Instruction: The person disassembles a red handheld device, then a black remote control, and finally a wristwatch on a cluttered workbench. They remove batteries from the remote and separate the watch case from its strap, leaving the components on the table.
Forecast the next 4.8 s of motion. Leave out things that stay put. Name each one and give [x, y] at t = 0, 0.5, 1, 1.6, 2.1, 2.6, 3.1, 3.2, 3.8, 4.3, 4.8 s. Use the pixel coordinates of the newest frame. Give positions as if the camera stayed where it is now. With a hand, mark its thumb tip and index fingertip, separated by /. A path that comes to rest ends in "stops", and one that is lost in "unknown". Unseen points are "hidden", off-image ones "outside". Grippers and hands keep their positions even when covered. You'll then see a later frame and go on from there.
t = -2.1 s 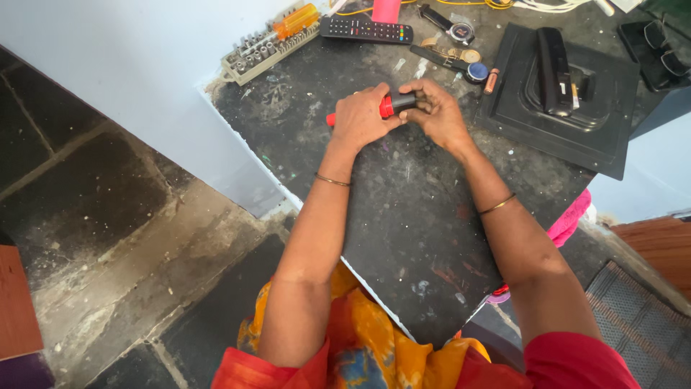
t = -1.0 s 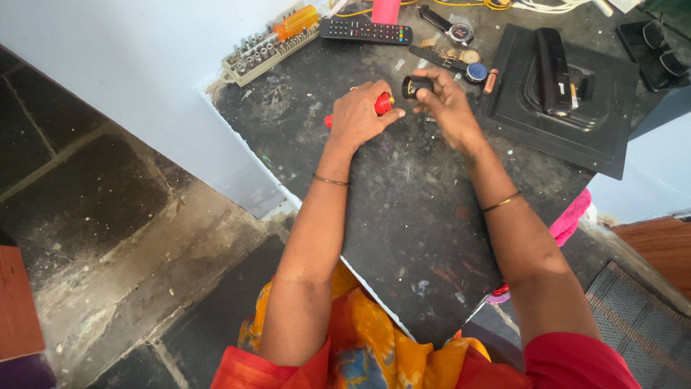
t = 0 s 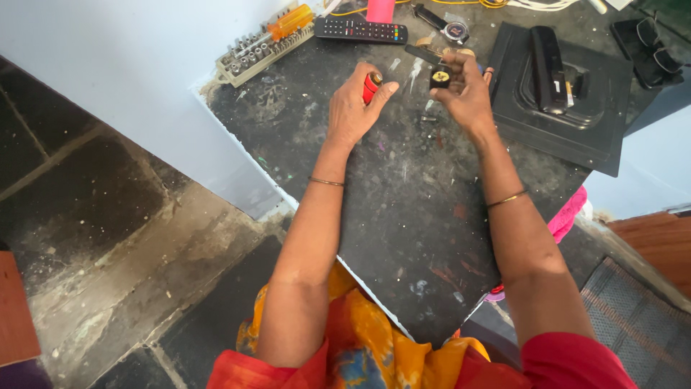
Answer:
red flashlight body: [368, 92] [372, 93] [372, 93] [370, 107] [368, 106] [369, 106] [371, 105] [371, 105] [372, 106] stops
black flashlight head: [439, 80] [439, 87] [442, 73] [409, 94] [410, 93] [424, 82] [450, 84] stops
gold AA battery: hidden hidden hidden hidden hidden hidden [394, 90] [395, 90] [398, 90] [399, 91] [405, 99]
left hand: [396, 85]/[375, 78] [389, 94]/[379, 80] [390, 92]/[378, 80] [417, 105]/[390, 91] [410, 94]/[387, 89] [400, 103]/[386, 85] [395, 103]/[386, 83] [397, 104]/[386, 84] [403, 108]/[384, 81] [402, 109]/[382, 79] [402, 109]/[387, 82]
right hand: [432, 94]/[445, 59] [433, 99]/[440, 71] [458, 63]/[443, 71] [421, 85]/[411, 91] [423, 83]/[413, 89] [436, 76]/[428, 76] [446, 87]/[460, 72] [446, 88]/[460, 73] [444, 96]/[458, 79] [439, 87]/[458, 63] [398, 113]/[394, 89]

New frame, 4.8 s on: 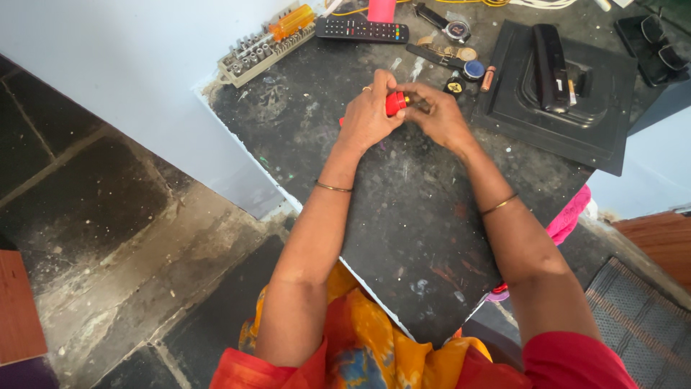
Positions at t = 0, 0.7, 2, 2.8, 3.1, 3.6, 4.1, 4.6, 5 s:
gold AA battery: [407, 99] [411, 97] hidden [412, 103] [414, 100] [425, 93] [448, 72] [477, 74] [466, 99]
left hand: [404, 110]/[389, 83] [407, 117]/[394, 92] [400, 117]/[401, 98] [395, 116]/[395, 94] stops
right hand: [400, 114]/[396, 90] [415, 96]/[408, 80] [411, 104]/[402, 103] [419, 102]/[416, 97] [427, 98]/[422, 92] [441, 89]/[434, 85] [461, 74]/[464, 75] [467, 79]/[471, 68] [459, 108]/[467, 94]

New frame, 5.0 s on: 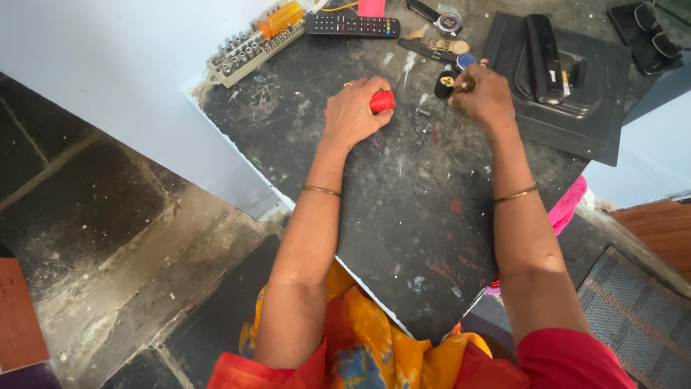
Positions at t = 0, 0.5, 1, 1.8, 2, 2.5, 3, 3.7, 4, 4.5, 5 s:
red flashlight body: [362, 106] [362, 106] [364, 105] [367, 107] [367, 107] [368, 106] [388, 72] [381, 95] [369, 103] [364, 107] [363, 103]
left hand: [388, 112]/[385, 90] [389, 112]/[384, 90] [390, 112]/[386, 91] [394, 117]/[392, 96] [393, 115]/[392, 94] [394, 116]/[392, 97] [408, 87]/[351, 30] [408, 114]/[411, 76] [396, 116]/[401, 90] [396, 111]/[392, 93] [398, 106]/[391, 85]
right hand: [452, 102]/[459, 87] [448, 108]/[462, 91] [431, 81]/[434, 78] [389, 104]/[384, 101] [399, 93]/[387, 97] [401, 96]/[392, 99] [420, 80]/[406, 84] [413, 86]/[399, 91] [402, 95]/[393, 101] [399, 94]/[392, 100] [413, 83]/[411, 92]

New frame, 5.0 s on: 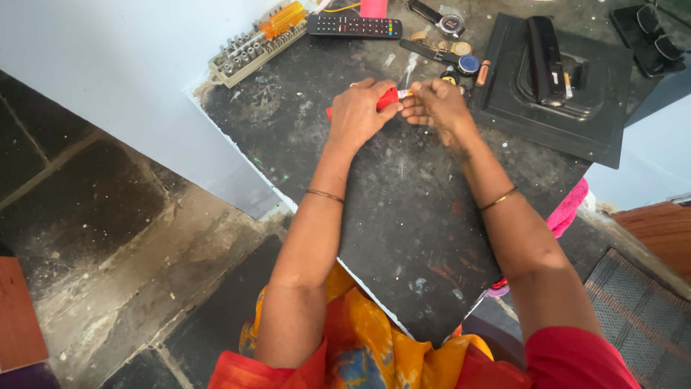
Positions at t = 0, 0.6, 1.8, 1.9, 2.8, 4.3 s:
red flashlight body: [364, 105] [364, 104] [366, 106] [366, 105] [376, 101] [409, 109]
gold and white AA battery: [407, 93] [415, 77] [469, 96] [466, 98] stops
left hand: [399, 108]/[392, 87] [399, 105]/[389, 84] [402, 106]/[391, 85] [401, 107]/[392, 85] [405, 103]/[393, 81] [390, 78]/[405, 75]
right hand: [414, 84]/[412, 93] [423, 87]/[426, 77] [473, 91]/[471, 78] [469, 94]/[469, 81] [470, 91]/[483, 69] [399, 102]/[428, 81]

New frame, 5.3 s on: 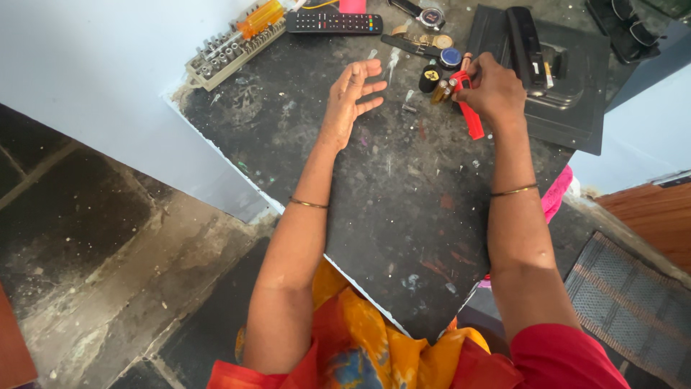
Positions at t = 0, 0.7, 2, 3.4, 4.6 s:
black remote control: [334, 23] [334, 23] [334, 23] [335, 62] [342, 71]
left hand: [357, 67]/[375, 66] [356, 67]/[377, 67] [356, 92]/[355, 83] [334, 76]/[328, 78] [317, 63]/[342, 56]
right hand: [456, 99]/[476, 77] [455, 98]/[475, 75] [368, 108]/[366, 98] [349, 86]/[363, 87] [367, 100]/[352, 96]

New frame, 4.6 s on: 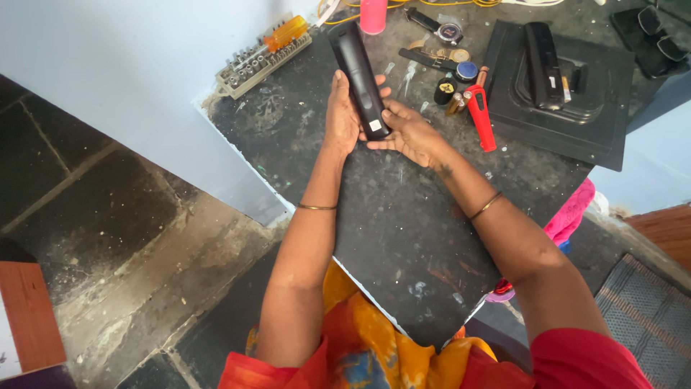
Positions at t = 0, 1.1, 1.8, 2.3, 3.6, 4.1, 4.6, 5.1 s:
black remote control: [360, 81] [363, 98] [363, 92] [363, 97] [362, 99] [382, 92] [377, 90] [404, 90]
left hand: [336, 73]/[361, 67] [340, 72]/[354, 64] [328, 72]/[362, 75] [328, 77]/[359, 79] [327, 78]/[355, 77] [369, 81]/[389, 80] [366, 78]/[381, 74] [398, 95]/[403, 85]
right hand: [383, 109]/[369, 105] [369, 130]/[365, 115] [368, 124]/[365, 115] [366, 128]/[368, 111] [365, 131]/[371, 107] [403, 94]/[371, 117] [416, 79]/[409, 94] [437, 72]/[419, 55]

